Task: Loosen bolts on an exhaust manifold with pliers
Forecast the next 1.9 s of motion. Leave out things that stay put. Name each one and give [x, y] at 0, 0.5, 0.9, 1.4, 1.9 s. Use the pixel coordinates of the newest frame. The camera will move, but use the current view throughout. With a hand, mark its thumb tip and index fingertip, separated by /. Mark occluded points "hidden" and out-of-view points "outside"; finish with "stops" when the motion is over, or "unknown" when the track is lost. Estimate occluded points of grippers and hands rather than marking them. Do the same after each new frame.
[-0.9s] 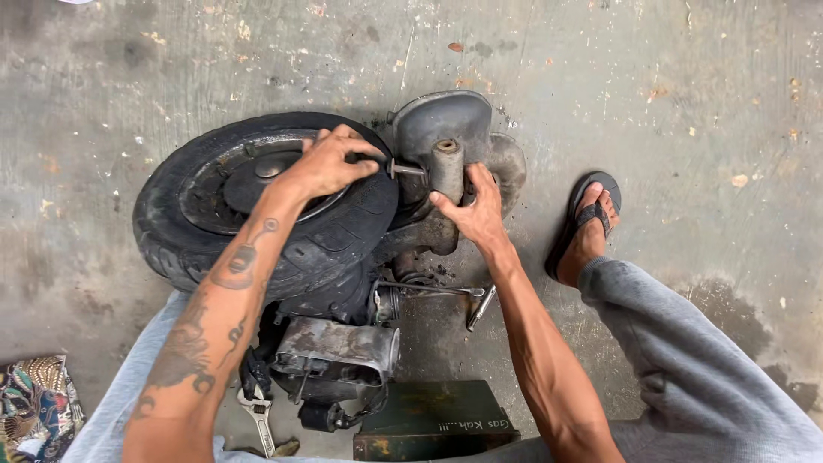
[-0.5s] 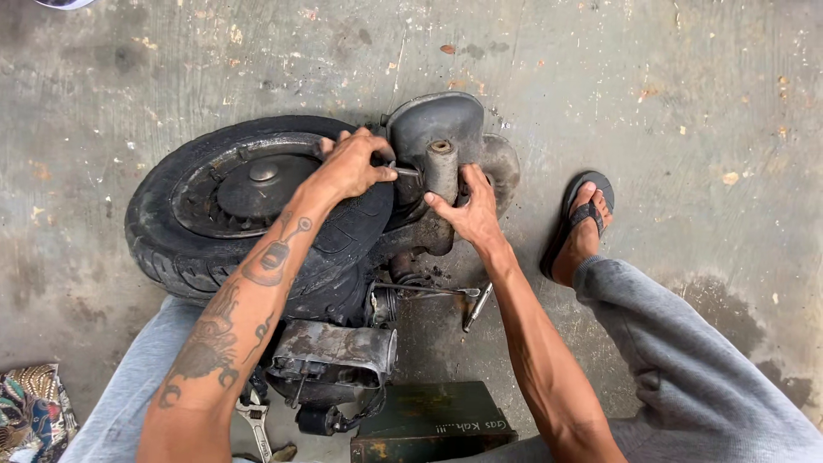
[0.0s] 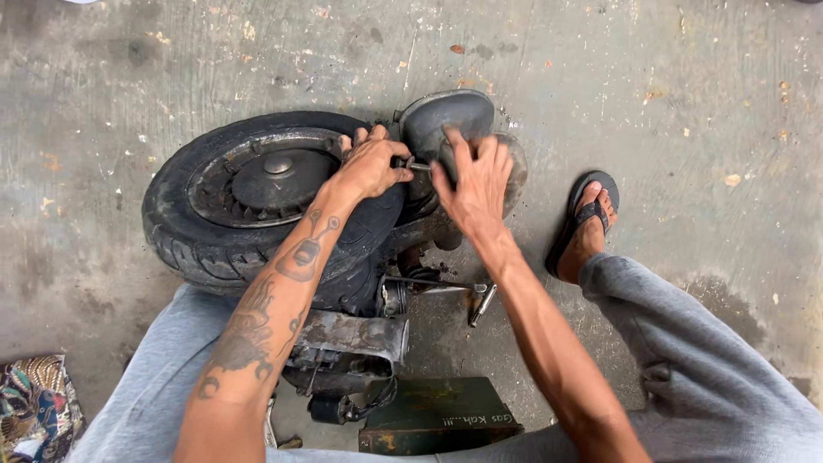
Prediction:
right hand: [441, 161]/[455, 128] [473, 256]/[468, 248] [518, 216]/[512, 210] [410, 178]/[414, 173] [410, 175]/[425, 169]

